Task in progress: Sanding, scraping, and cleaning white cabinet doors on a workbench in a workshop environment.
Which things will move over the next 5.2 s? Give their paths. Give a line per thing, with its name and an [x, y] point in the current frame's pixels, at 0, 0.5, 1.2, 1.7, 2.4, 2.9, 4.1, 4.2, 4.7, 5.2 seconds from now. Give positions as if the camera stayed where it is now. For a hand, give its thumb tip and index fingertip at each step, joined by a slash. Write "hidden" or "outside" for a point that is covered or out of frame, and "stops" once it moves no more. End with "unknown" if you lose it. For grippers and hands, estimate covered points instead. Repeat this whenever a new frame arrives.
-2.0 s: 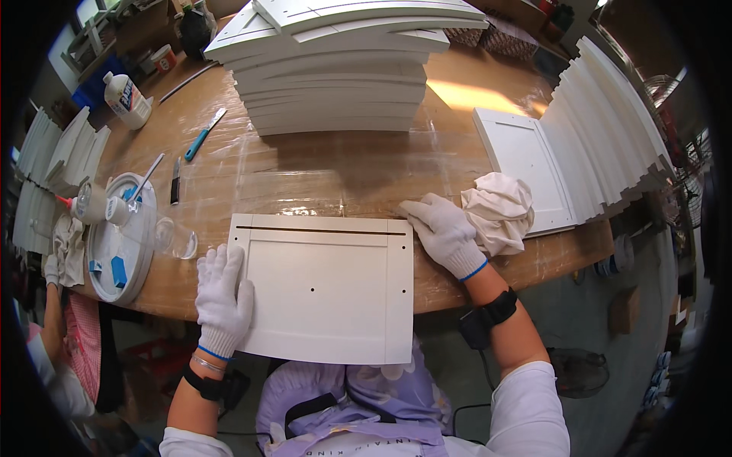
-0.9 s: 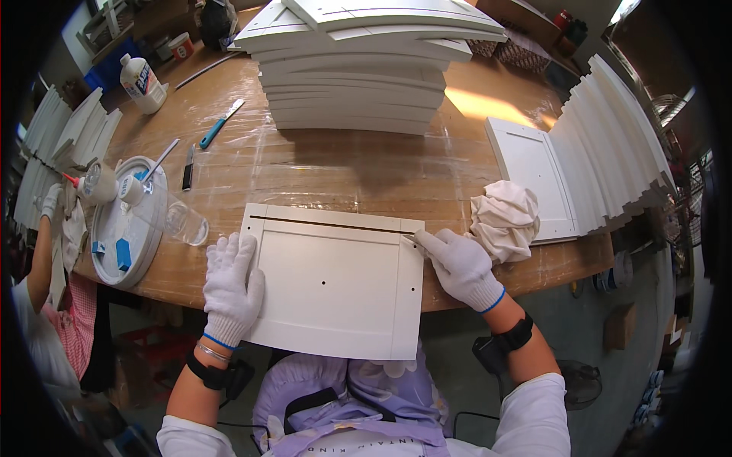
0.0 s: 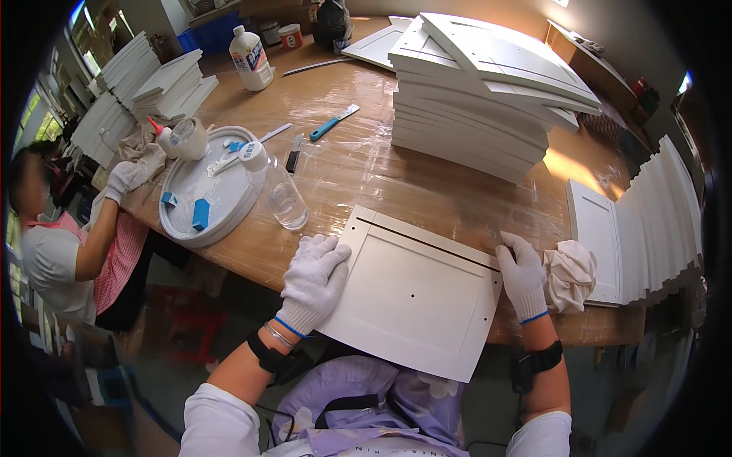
white cabinet door with groove: [412, 295] [416, 291] [410, 288] [398, 290] [410, 290] [410, 287] [425, 319] [431, 322] [440, 321] [433, 320]
small metal scraper blade: [500, 238] [413, 266] [352, 205] [324, 309] [350, 319] [348, 315] [430, 277] [410, 273] [340, 291] [542, 283]
left hand: [343, 270]/[343, 246] [317, 314]/[321, 312] [336, 332]/[346, 336] [278, 317]/[346, 331] [324, 328]/[343, 327] [321, 329]/[341, 326] [344, 350]/[354, 350] [359, 356]/[369, 352] [363, 357]/[372, 350] [346, 331]/[367, 324]
right hand: [500, 248]/[500, 237] [433, 279]/[427, 265] [373, 222]/[371, 217] [360, 332]/[342, 310] [387, 327]/[372, 317] [382, 320]/[367, 315] [445, 300]/[445, 279] [422, 301]/[420, 276] [363, 317]/[352, 291] [543, 297]/[550, 284]

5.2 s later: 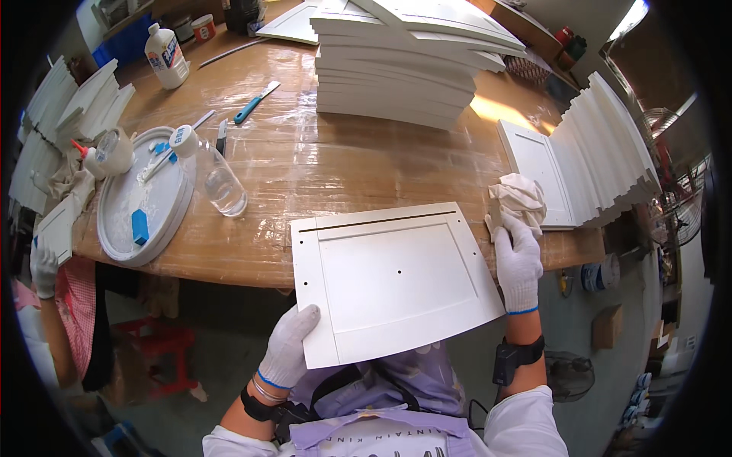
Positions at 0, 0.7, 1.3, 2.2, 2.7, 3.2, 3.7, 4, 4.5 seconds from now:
white cabinet door with groove: [397, 274] [403, 286] [408, 292] [411, 288] [414, 290] [418, 296] [416, 288] stops
small metal scraper blade: [496, 214] [438, 234] [402, 223] [349, 240] [424, 174] [400, 170] stops
off-white cloth rag: [518, 203] [518, 203] [518, 203] [518, 203] [518, 203] [508, 200] [410, 268] [373, 372] [408, 394]
left hand: [313, 307]/[331, 296] [343, 334]/[350, 321] [356, 338]/[366, 328] [358, 337]/[368, 329] [354, 335]/[363, 325] [345, 328]/[348, 312] [326, 309]/[353, 311] [340, 311]/[363, 304] [331, 306]/[354, 309]
right hand: [499, 229]/[502, 216] [443, 254]/[446, 244] [406, 238]/[412, 237] [363, 257]/[367, 254] [423, 177]/[432, 175] [510, 210]/[523, 188] [422, 240]/[415, 218] [375, 359]/[350, 340] [412, 392]/[397, 380]

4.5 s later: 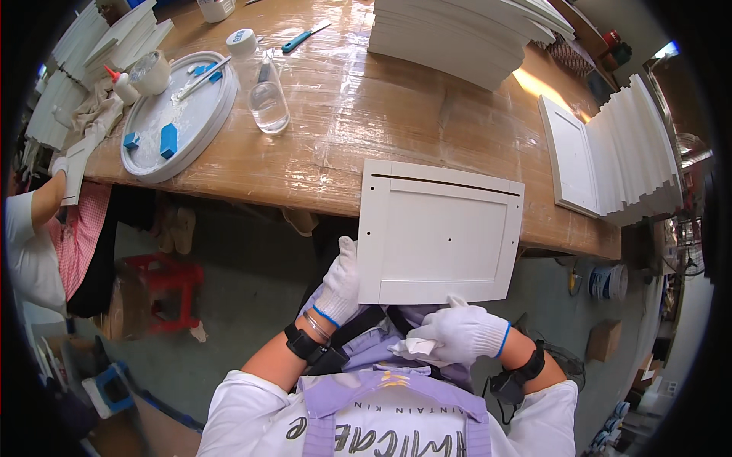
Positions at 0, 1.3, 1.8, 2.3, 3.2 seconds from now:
white cabinet door with groove: [445, 238] [421, 227] [423, 231] [423, 231] [491, 227]
off-white cloth rag: [421, 346] [491, 273] [414, 239] [422, 250] [533, 174]
left hand: [359, 239]/[378, 250] [349, 240]/[367, 230] [345, 242]/[369, 234] [348, 246]/[364, 233] [401, 217]/[424, 215]
right hand: [426, 344]/[412, 330] [493, 278]/[498, 259] [405, 265]/[409, 229] [431, 254]/[431, 223] [558, 275]/[540, 258]

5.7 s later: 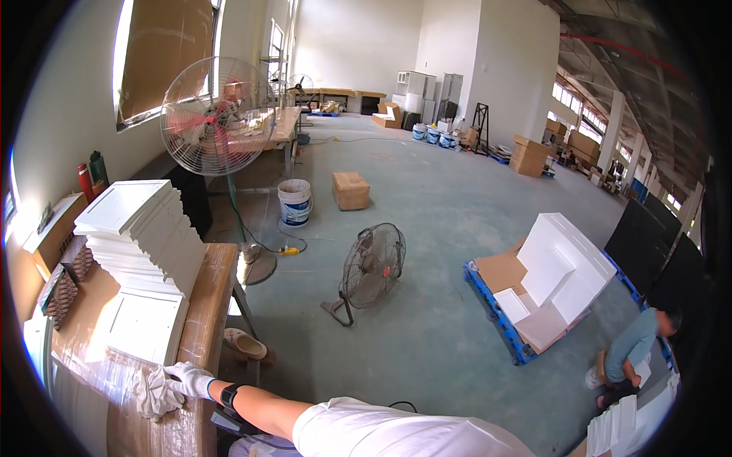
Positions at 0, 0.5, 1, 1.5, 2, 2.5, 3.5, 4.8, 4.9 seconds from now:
off-white cloth rag: [156, 392] [156, 392] [156, 392] [143, 409] [151, 411] [156, 427] [156, 427] [193, 400] [178, 431]
right hand: [167, 382]/[165, 369] [165, 383]/[162, 369] [166, 379]/[165, 366] [147, 408]/[149, 395] [143, 402]/[149, 391] [135, 372]/[138, 373] [143, 374]/[141, 373] [165, 357]/[158, 366] [147, 395]/[140, 391]

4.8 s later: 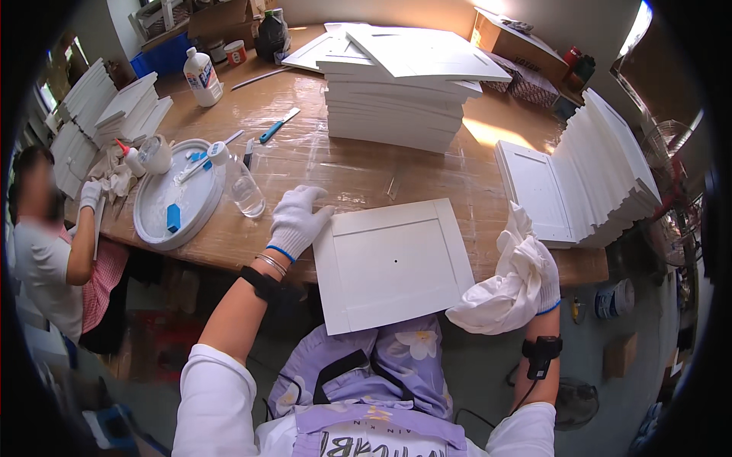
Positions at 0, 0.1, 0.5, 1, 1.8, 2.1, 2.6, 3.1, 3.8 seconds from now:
off-white cloth rag: [506, 283] [469, 265] [351, 307] [389, 292] [507, 281] [364, 278] [456, 230] stops
clear plastic bottle with white cap: [239, 183] [239, 183] [239, 183] [239, 183] [239, 183] [239, 183] [239, 183] [246, 172] [266, 231]
left hand: [329, 210]/[321, 196] [318, 230]/[317, 209] [320, 239]/[325, 216] [320, 237]/[324, 214] [314, 236]/[317, 213] [317, 240]/[316, 215] [295, 236]/[280, 210] [266, 190]/[225, 159] [265, 227]/[279, 204]
right hand: [532, 241]/[521, 231] [489, 219]/[485, 205] [339, 328]/[326, 289] [396, 294]/[384, 267] [537, 246]/[526, 229] [349, 292]/[339, 262] [462, 223]/[467, 208] stops

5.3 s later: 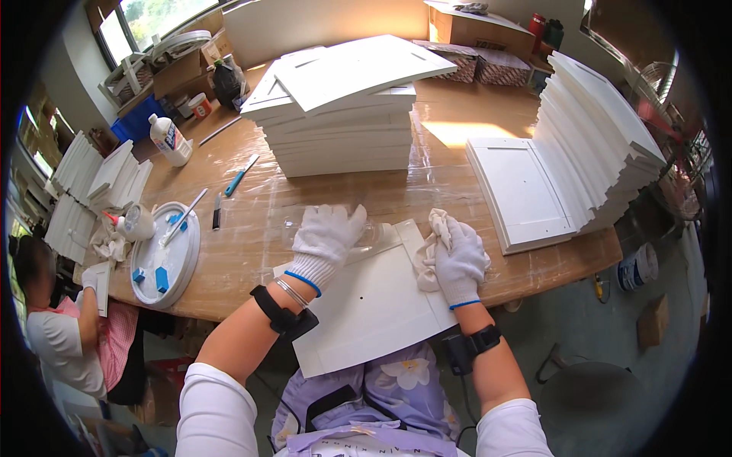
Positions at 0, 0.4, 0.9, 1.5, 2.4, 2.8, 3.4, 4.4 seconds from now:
off-white cloth rag: [436, 251] [436, 249] [432, 292] [432, 252] [432, 266] [380, 281] [326, 282] [306, 277]
clear plastic bottle with white cap: [341, 234] [226, 218] [219, 222] stops
left hand: [343, 229]/[353, 208] [245, 220]/[216, 200] [315, 322]/[273, 286] [315, 322]/[278, 287] [322, 317]/[281, 284] [321, 318]/[279, 284] [323, 315]/[272, 289] [334, 315]/[273, 286]
right hand: [439, 241]/[448, 219] [442, 238]/[447, 221] [433, 265]/[432, 245] [427, 230]/[430, 215] [421, 260]/[414, 241] [370, 277]/[364, 258] [320, 276]/[311, 261] [296, 275]/[297, 266]

